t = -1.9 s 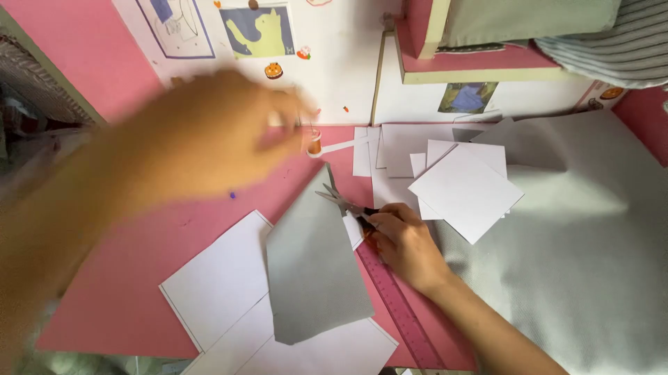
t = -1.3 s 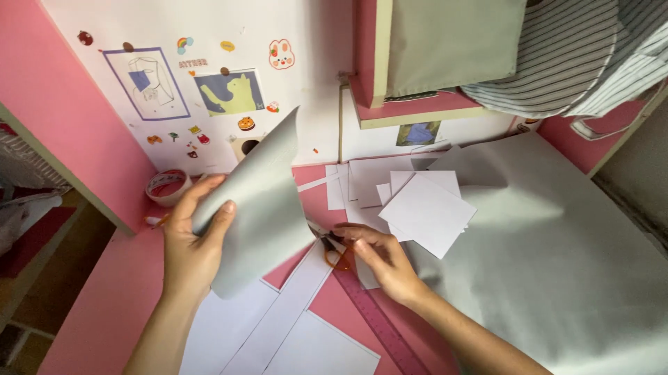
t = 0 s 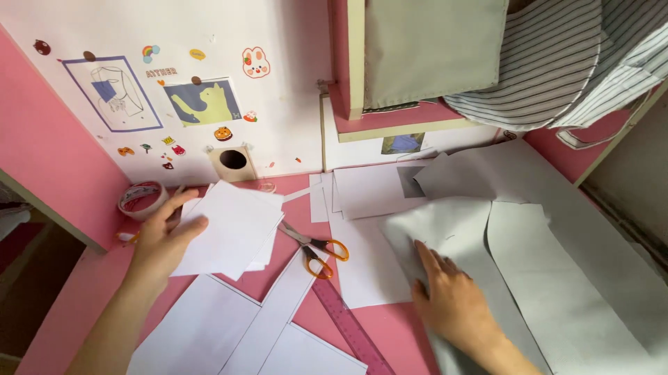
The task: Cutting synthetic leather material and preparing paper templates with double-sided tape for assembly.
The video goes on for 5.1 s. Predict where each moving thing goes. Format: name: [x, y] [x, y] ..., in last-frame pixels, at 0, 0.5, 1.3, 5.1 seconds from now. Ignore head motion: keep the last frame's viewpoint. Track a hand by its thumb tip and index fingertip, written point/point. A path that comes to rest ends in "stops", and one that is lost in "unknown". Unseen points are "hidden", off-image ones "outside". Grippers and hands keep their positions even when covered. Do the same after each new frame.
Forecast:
cut grey leather panel: [553, 281] [553, 281] [588, 235] hidden
stack of small white paper templates: [230, 229] [220, 268] [230, 264] [230, 264]
large grey synthetic leather sheet: [501, 266] [517, 270] [585, 341] hidden
left hand: [204, 220]/[198, 193] [200, 257]/[203, 242] [443, 242]/[421, 235] [385, 179]/[375, 168]
right hand: [418, 285]/[420, 243] [519, 259]/[549, 285] [616, 287]/[612, 221] unknown

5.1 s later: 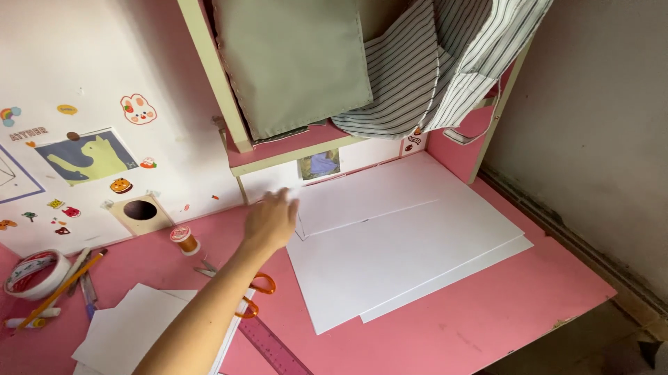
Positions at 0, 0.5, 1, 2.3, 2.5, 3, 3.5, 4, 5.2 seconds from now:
stack of small white paper templates: [130, 328] [130, 328] [130, 328] [133, 341] [127, 349] [147, 327] [176, 297] hidden hidden
large grey synthetic leather sheet: hidden hidden [588, 273] [423, 262] [420, 253] [421, 244] [430, 229] [435, 238] [434, 239]
left hand: [298, 206]/[289, 196] [326, 213]/[324, 199] outside/[433, 342] [133, 339]/[91, 328] [124, 368]/[89, 367] [141, 357]/[99, 331] [154, 309]/[147, 289] [265, 344]/[241, 307] outside/[98, 342]

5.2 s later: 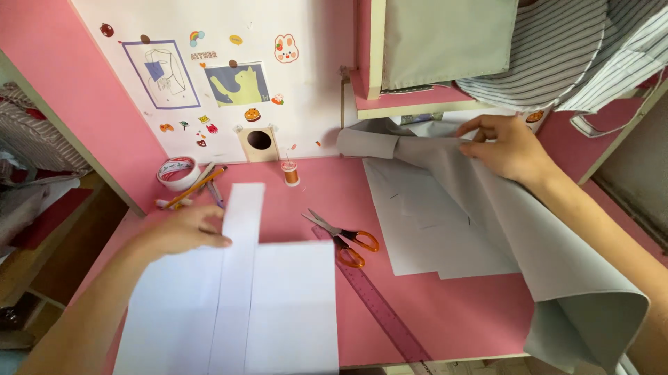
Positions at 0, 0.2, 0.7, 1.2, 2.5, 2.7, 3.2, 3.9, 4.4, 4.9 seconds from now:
orange-handled scissors: [340, 236] [340, 236] [331, 229] [323, 217] [260, 239] [216, 229] [206, 229] hidden hidden hidden
large grey synthetic leather sheet: [517, 229] [496, 229] [468, 217] stops
cross-shaped white paper template: [234, 307] [239, 262] [214, 260] [192, 263] [152, 263] [160, 265] [165, 264] [199, 260] [178, 273] [178, 273]
pink transparent ruler: [378, 304] [378, 304] [378, 304] [378, 304] [378, 304] [378, 304] [378, 304] [378, 304] [309, 270] [265, 309]
left hand: [234, 245]/[231, 221] [252, 216]/[226, 164] [296, 254]/[298, 226] [244, 231]/[234, 210] [106, 174]/[131, 188] [98, 179]/[129, 186] [106, 174]/[147, 184] [228, 198]/[220, 201] [314, 303]/[334, 254] [285, 369]/[291, 347]
right hand: [461, 149]/[455, 138] [424, 177]/[412, 168] [338, 267]/[339, 227] [345, 231]/[339, 226] [274, 247]/[257, 229] [219, 245]/[233, 214] [253, 235]/[253, 205] [280, 192]/[284, 174] [317, 209]/[316, 187] [312, 251]/[305, 218]

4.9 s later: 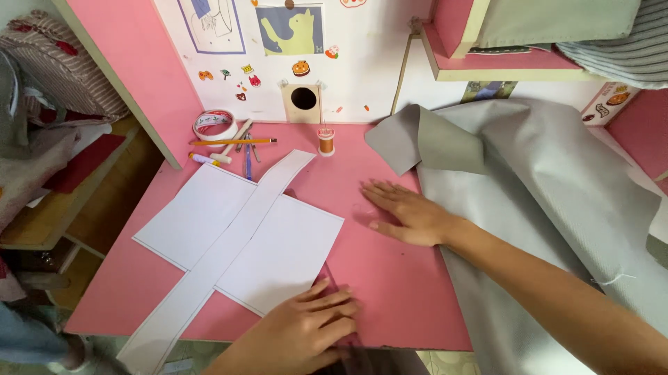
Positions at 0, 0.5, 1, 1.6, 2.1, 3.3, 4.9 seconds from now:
orange-handled scissors: hidden hidden hidden hidden hidden [254, 182] [287, 138]
cross-shaped white paper template: [235, 237] [235, 237] [235, 237] [235, 237] [228, 234] [129, 153] [240, 225]
pink transparent ruler: [332, 286] [284, 320] [275, 329] [360, 273] [368, 135] [342, 125] [342, 125]
spool of orange thread: [326, 142] [326, 142] [326, 142] [326, 142] [326, 142] [326, 142] [293, 99]
left hand: [347, 349]/[353, 327] [299, 352]/[313, 336] [297, 345]/[314, 329] [386, 369]/[399, 356] [262, 333]/[290, 280] [79, 208]/[82, 159] [258, 295]/[254, 258]
right hand: [371, 227]/[361, 190] [345, 281]/[333, 230] [381, 245]/[394, 217] [364, 287]/[347, 300] [407, 164]/[395, 149] [263, 206]/[250, 195] [287, 112]/[290, 112]

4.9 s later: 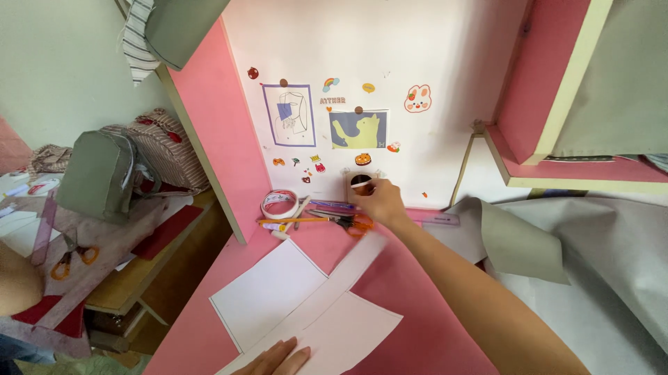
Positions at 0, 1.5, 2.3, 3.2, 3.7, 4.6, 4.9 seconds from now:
large grey synthetic leather sheet: [584, 281] [584, 281] [584, 281] outside outside outside outside
cross-shaped white paper template: [303, 312] hidden outside outside outside outside outside
spool of orange thread: [362, 189] [281, 203] stops
right hand: [354, 200]/[357, 198] outside outside outside outside outside outside

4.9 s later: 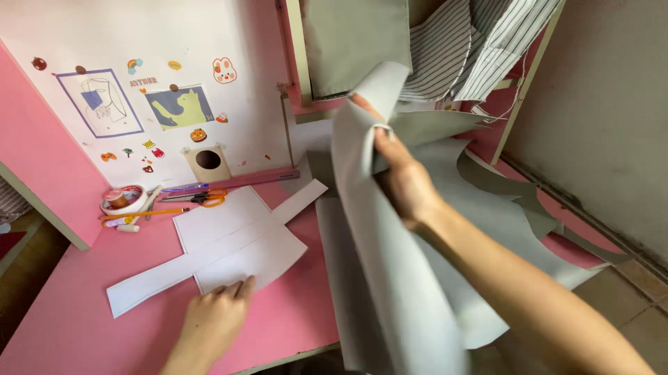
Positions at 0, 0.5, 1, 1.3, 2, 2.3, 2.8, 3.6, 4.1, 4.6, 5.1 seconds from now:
large grey synthetic leather sheet: [417, 240] [402, 234] [405, 214] [397, 224] [343, 156] [374, 200] [410, 283] [396, 217] [423, 234] stops
cross-shaped white paper template: [235, 242] [198, 257] stops
grey-green sewn pouch: [355, 47] [355, 47] [355, 47] [355, 47] [355, 47] [355, 47] [355, 47] [416, 287] [401, 317] [367, 81] [368, 14]
left hand: [233, 296]/[249, 268] [187, 344]/[214, 293] [253, 287]/[262, 278] [217, 236]/[216, 188] [141, 119]/[153, 93] [154, 191]/[186, 221] [402, 370]/[407, 336] outside/[187, 337] outside/[377, 351] [315, 156]/[366, 142] [327, 85]/[374, 44]
right hand: [377, 128]/[360, 100] [432, 89]/[446, 59] [500, 43]/[507, 47] [553, 51]/[553, 45] outside [613, 98]/[611, 83] [544, 183]/[562, 147] [409, 242]/[405, 214] [401, 216]/[399, 215] [466, 150]/[445, 147] [400, 232]/[398, 215]

